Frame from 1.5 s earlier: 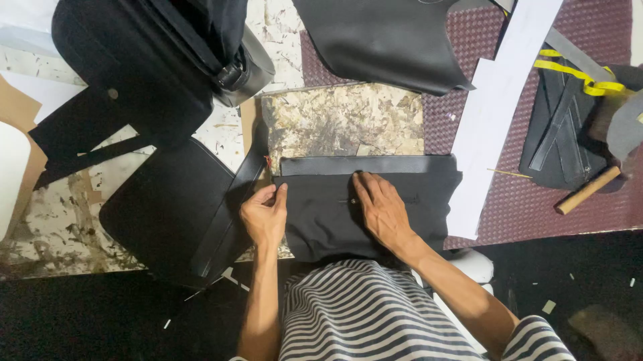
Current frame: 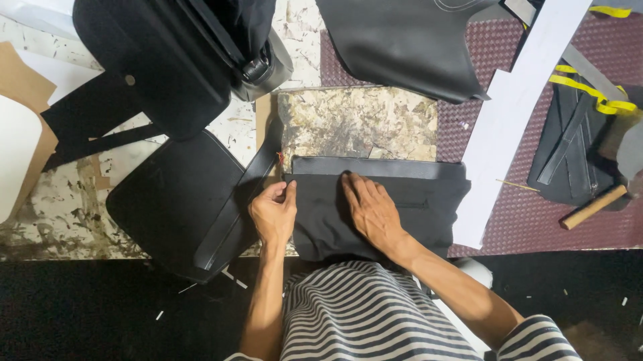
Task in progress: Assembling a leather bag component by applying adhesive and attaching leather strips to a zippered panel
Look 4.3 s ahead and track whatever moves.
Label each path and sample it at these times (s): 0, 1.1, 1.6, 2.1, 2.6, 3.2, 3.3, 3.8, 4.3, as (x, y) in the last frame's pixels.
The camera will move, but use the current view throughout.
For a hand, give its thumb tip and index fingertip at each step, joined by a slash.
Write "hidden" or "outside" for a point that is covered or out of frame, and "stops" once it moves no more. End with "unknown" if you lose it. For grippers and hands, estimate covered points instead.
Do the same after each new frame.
left hand: (294, 183)/(286, 184) (293, 184)/(286, 185) (292, 183)/(286, 184) (292, 183)/(287, 185) (293, 197)/(298, 182) (317, 211)/(316, 184) (324, 211)/(318, 183) (355, 212)/(349, 182) (371, 214)/(367, 183)
right hand: (353, 198)/(345, 181) (344, 202)/(327, 179) (338, 196)/(311, 174) (336, 192)/(304, 174) (339, 188)/(303, 172) (325, 219)/(318, 185) (327, 219)/(326, 183) (361, 218)/(373, 181) (394, 217)/(409, 180)

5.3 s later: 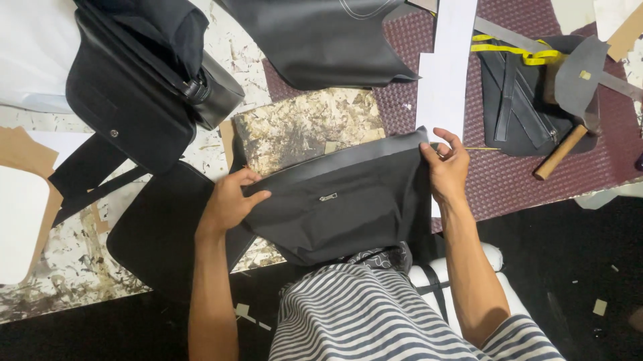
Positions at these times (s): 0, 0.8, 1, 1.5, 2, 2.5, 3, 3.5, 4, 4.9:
black zippered fabric panel with leather trim: (342, 201) (330, 197) (332, 198) (334, 198) (330, 201) (325, 202) (339, 203) (337, 203) (345, 206) (355, 217)
left hand: (268, 195)/(262, 179) (334, 196)/(323, 165) (335, 193)/(324, 166) (335, 194)/(324, 166) (314, 201)/(300, 174) (308, 204)/(295, 178) (281, 178)/(285, 162) (294, 174)/(295, 166) (316, 184)/(316, 171) (274, 218)/(280, 168)
right hand: (424, 147)/(435, 134) (353, 184)/(357, 150) (373, 172)/(380, 138) (379, 166)/(408, 135) (377, 172)/(391, 138) (350, 180)/(356, 150) (431, 227)/(429, 235) (407, 244)/(418, 236) (394, 245)/(398, 239) (444, 238)/(451, 235)

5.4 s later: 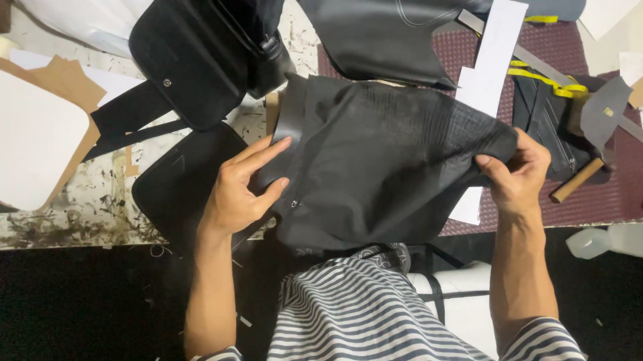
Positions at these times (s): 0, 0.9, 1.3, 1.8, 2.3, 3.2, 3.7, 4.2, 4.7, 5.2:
black zippered fabric panel with leather trim: (377, 162) (350, 167) (355, 168) (352, 169) (350, 168) (351, 168) (353, 169) (353, 167) (345, 168) (341, 163)
left hand: (285, 180)/(286, 142) (274, 199)/(248, 161) (266, 206)/(237, 171) (263, 207)/(235, 172) (262, 205)/(240, 174) (273, 199)/(230, 162) (276, 199)/(267, 165) (269, 198)/(252, 166) (251, 196)/(239, 163) (257, 154)/(246, 134)
right hand: (479, 152)/(494, 159) (413, 146)/(437, 122) (441, 192)/(465, 182) (439, 192)/(440, 192) (445, 185)/(445, 205) (437, 192)/(431, 209) (436, 195)/(436, 204) (447, 189)/(444, 199) (452, 181)/(444, 186) (368, 158)/(367, 157)

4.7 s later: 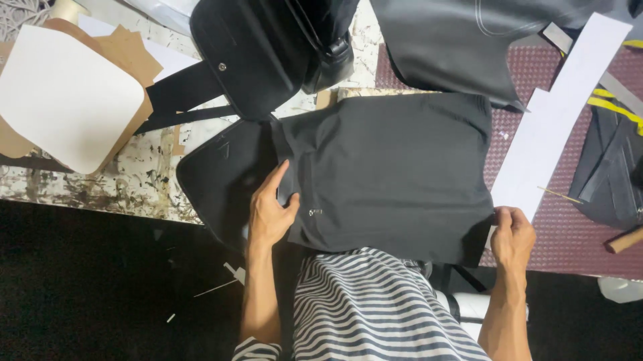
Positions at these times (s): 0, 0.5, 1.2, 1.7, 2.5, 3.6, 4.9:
black leather bag with flap: (273, 50) (273, 50) (273, 50) outside outside outside outside
left hand: (294, 196)/(287, 161) (305, 153)/(297, 131) (306, 25)/(289, 15) (300, 47)/(289, 31) (289, 34)/(287, 36) (295, 40)/(287, 40) (297, 50)/(282, 43)
right hand: (504, 210)/(493, 214) (417, 172)/(415, 171) (345, 59)/(351, 46) (326, 23)/(327, 15) (315, 35)/(299, 28) (308, 56)/(316, 37) (325, 31)/(325, 42)

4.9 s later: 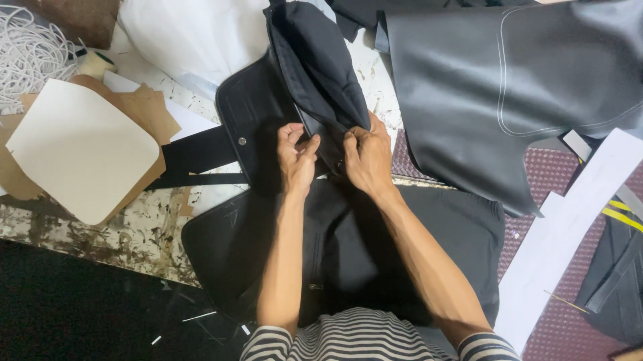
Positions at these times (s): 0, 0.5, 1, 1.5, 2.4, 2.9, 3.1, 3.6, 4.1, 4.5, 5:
left hand: (316, 138)/(301, 127) (317, 137)/(298, 124) (317, 137)/(298, 124) (317, 137)/(298, 123) (319, 128)/(308, 116) (315, 129)/(307, 118) (315, 129)/(308, 119) (315, 130)/(307, 119) (314, 131)/(307, 121) (314, 130)/(307, 121) (315, 142)/(300, 125)
right hand: (347, 135)/(345, 141) (347, 136)/(345, 143) (346, 136)/(345, 143) (345, 136)/(345, 143) (332, 152)/(327, 143) (342, 152)/(334, 127) stops

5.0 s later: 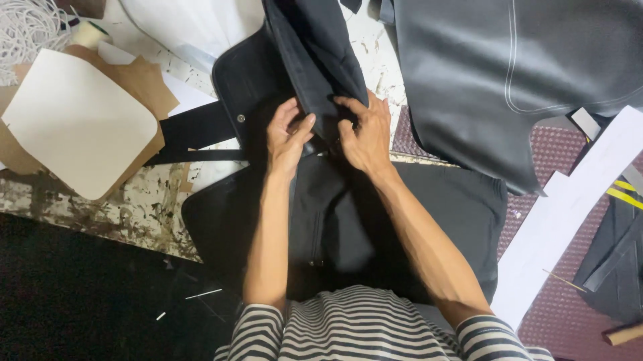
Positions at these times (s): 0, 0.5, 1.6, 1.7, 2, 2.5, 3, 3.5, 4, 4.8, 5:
black zippered fabric panel with leather trim: (390, 233) (390, 233) (390, 233) (390, 233) (390, 233) (390, 233) (394, 231) (389, 231) (397, 240) (419, 238) (417, 236)
loose black leather strip: hidden hidden hidden hidden hidden hidden hidden (264, 289) (277, 261) (294, 225) (295, 218)
black leather bag with flap: (291, 80) (302, 106) stops
left hand: (315, 117)/(300, 99) (252, 228)/(240, 219) (255, 231)/(255, 224) (254, 230)/(256, 222) (255, 230)/(256, 221) (256, 232)/(254, 225) (282, 262)/(272, 249) (224, 244)/(239, 255) (257, 253)/(270, 256) (272, 259)/(271, 251) (283, 264)/(272, 245)
right hand: (343, 125)/(333, 99) (396, 203)/(414, 184) (393, 207)/(397, 195) (393, 206)/(397, 194) (393, 206)/(398, 193) (394, 210)/(399, 198) (376, 185)/(383, 164) (395, 183)/(399, 178) (446, 196)/(448, 194) (533, 255)/(537, 254) (528, 258)/(530, 257)

